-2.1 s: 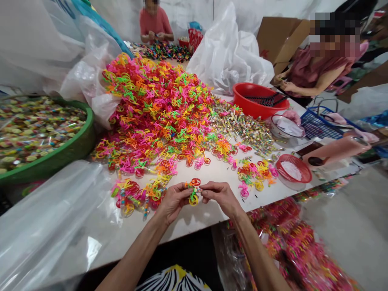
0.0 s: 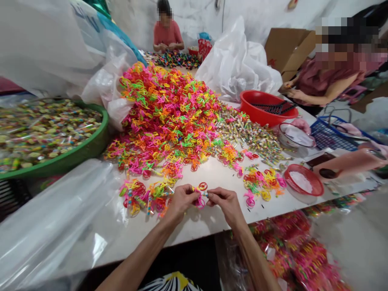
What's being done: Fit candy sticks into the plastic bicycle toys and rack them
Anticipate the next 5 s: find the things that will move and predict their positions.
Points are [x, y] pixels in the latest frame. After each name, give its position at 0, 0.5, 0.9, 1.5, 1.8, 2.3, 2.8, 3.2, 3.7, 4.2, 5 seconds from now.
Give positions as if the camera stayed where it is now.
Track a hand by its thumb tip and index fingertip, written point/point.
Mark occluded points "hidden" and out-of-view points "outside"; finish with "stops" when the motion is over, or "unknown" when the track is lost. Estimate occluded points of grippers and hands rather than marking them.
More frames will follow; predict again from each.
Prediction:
pink toy bicycle with red wheel: [201, 196] [191, 205] stops
striped candy stick: [203, 193] [199, 203] stops
pink toy bicycle with red and yellow wheels: hidden hidden [195, 159] [202, 172] [200, 158] [199, 167] [199, 173] [205, 181] [201, 187] [203, 188] [205, 189]
wrapped candy stick: hidden hidden hidden hidden hidden hidden [236, 153] [217, 176] [210, 186] [205, 186] [212, 190]
left hand: [204, 192]/[199, 195] [171, 170]/[175, 163] [195, 159]/[193, 162] [205, 171]/[205, 176] [203, 158]/[202, 158] [202, 171]/[196, 167] [201, 175]/[196, 172] [207, 179]/[203, 177] [204, 186]/[200, 182] [205, 188]/[205, 183] [206, 190]/[204, 188]
right hand: [209, 194]/[208, 192] [204, 184]/[202, 182] [234, 167]/[231, 165] [225, 144]/[227, 143] [211, 161]/[208, 154] [229, 145]/[231, 145] [237, 155]/[236, 151] [221, 173]/[220, 172] [216, 185]/[215, 182] [210, 185]/[207, 184] [216, 187]/[214, 186]

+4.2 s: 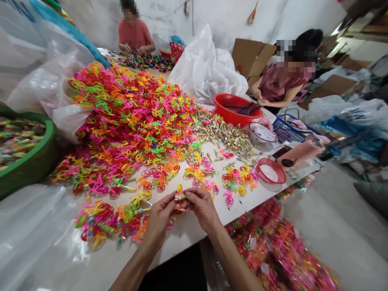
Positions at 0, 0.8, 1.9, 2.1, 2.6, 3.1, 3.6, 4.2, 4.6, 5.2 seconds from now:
pink toy bicycle with red and yellow wheels: [180, 199] [182, 199] [183, 204] [180, 202] [163, 193] [171, 196] [172, 192] [175, 194] [176, 200] hidden
wrapped candy stick: [182, 196] [189, 199] [191, 201] [190, 199] [218, 166] hidden hidden hidden hidden hidden
wrapped candy stick: hidden hidden hidden hidden hidden hidden [193, 158] [185, 190] [183, 196] hidden
left hand: [182, 199]/[182, 192] [183, 200]/[181, 198] [185, 205]/[185, 207] [183, 201]/[180, 203] [167, 190]/[164, 191] [176, 194]/[172, 195] [175, 190]/[172, 191] [176, 192]/[175, 192] [178, 197]/[177, 197] [189, 187]/[191, 190]
right hand: [186, 194]/[184, 193] [193, 194]/[192, 193] [193, 195]/[193, 199] [190, 194]/[190, 199] [221, 164]/[218, 165] [183, 181]/[181, 176] [196, 161]/[194, 162] [190, 191]/[186, 188] [189, 195]/[189, 190] [228, 164]/[227, 160]

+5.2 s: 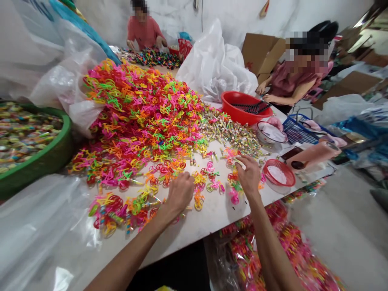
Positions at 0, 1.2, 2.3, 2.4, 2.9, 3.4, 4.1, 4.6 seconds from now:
orange and yellow toy bicycle: [198, 191] [185, 190] hidden hidden hidden hidden hidden hidden
wrapped candy stick: [240, 163] [199, 179] hidden hidden hidden hidden hidden hidden
magenta toy bicycle: hidden hidden [212, 184] [208, 165] [205, 181] [203, 192] [174, 211] [173, 225]
green-striped candy stick: hidden hidden [234, 177] [231, 181] [216, 180] [209, 191] [185, 209] [185, 211]
left hand: [194, 183]/[196, 186] [187, 187]/[184, 188] [215, 168]/[216, 166] [212, 166]/[214, 162] [207, 179]/[206, 173] [206, 194]/[205, 185] [172, 207]/[172, 190] [199, 182]/[205, 183]
right hand: [234, 162]/[233, 158] [201, 177]/[204, 176] [239, 175]/[240, 175] [233, 178]/[235, 180] [220, 178]/[220, 176] [216, 191]/[215, 188] [194, 206]/[193, 192] [213, 194]/[213, 193]

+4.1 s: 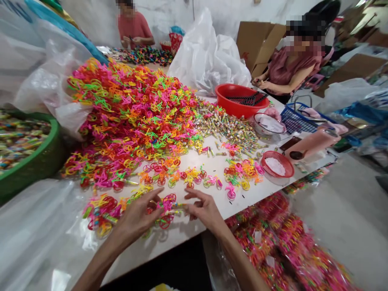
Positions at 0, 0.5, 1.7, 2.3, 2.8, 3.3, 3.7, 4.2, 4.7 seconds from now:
magenta toy bicycle: [167, 209] [166, 225] stops
yellow toy bicycle with red wheel: [193, 175] [195, 177] [184, 192] [183, 209] hidden hidden hidden hidden hidden
yellow-striped candy stick: hidden [208, 192] [193, 195] [189, 213] [183, 208] [183, 208] [183, 208] [183, 208] hidden
yellow toy bicycle with pink wheel: hidden hidden hidden hidden hidden [199, 181] [177, 172] [175, 182] [178, 182]
wrapped candy stick: hidden hidden hidden hidden hidden hidden hidden [206, 154] [186, 181]
left hand: [165, 206]/[166, 189] [194, 180]/[201, 179] [189, 192]/[190, 193] [189, 210]/[186, 215] [185, 175]/[185, 179] [196, 181]/[199, 176] [181, 173]/[175, 168] [176, 180]/[173, 179] [180, 183]/[177, 179]
right hand: [187, 204]/[187, 190] [208, 191]/[209, 190] [197, 187]/[194, 186] [190, 206]/[189, 208] [211, 184]/[207, 184] [206, 149]/[204, 149] [208, 157]/[208, 158] [209, 152]/[207, 151] [187, 181]/[184, 181]

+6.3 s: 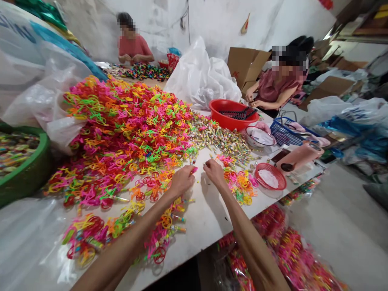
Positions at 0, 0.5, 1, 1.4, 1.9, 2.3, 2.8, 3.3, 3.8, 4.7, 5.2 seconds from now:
pink toy bicycle with yellow wheel: [193, 171] [184, 204] [187, 214] [182, 225] [186, 212] [186, 212] [186, 212] [186, 212] hidden hidden hidden
wrapped candy stick: [206, 165] [191, 202] [191, 211] [184, 222] hidden hidden hidden hidden hidden hidden hidden
orange toy bicycle with red wheel: hidden hidden hidden hidden hidden hidden [171, 179] [162, 190] [169, 194] [176, 207] [176, 205]
blue-striped candy stick: hidden hidden hidden hidden hidden hidden hidden [200, 170] [179, 192] [183, 206] [183, 203]
left hand: [195, 176]/[197, 176] [187, 207]/[186, 207] [187, 219]/[188, 217] [182, 229]/[185, 229] [169, 184]/[170, 186] [168, 184]/[171, 185] [169, 187]/[172, 185] [164, 188]/[161, 186] [170, 193]/[167, 192] [176, 207]/[172, 206] [169, 200]/[170, 193]
right hand: [205, 167]/[204, 167] [194, 201]/[191, 200] [194, 207]/[192, 210] [186, 221]/[186, 227] [190, 200]/[188, 198] [192, 192]/[190, 189] [215, 169]/[213, 169] [202, 168]/[201, 165] [183, 190]/[181, 189] [187, 205]/[183, 201] [189, 198]/[186, 195]

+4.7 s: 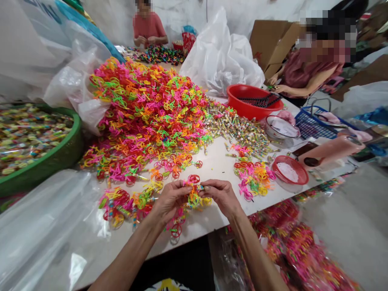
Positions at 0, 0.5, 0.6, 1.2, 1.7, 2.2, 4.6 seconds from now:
yellow-orange toy bicycle with red wheels: hidden hidden hidden [186, 158] [177, 163] [178, 175] [185, 188]
wrapped candy stick: hidden hidden hidden hidden [201, 160] [183, 172] [208, 196]
left hand: [194, 188]/[190, 187] [187, 182]/[187, 176] [183, 167]/[185, 165] [186, 157]/[185, 156] [178, 160]/[174, 160] [177, 159]/[176, 157] [180, 190]/[177, 178]
right hand: [205, 188]/[201, 184] [205, 182]/[201, 180] [205, 169]/[203, 167] [229, 153]/[230, 150] [202, 157]/[201, 157] [181, 177]/[184, 177] [192, 180]/[194, 185]

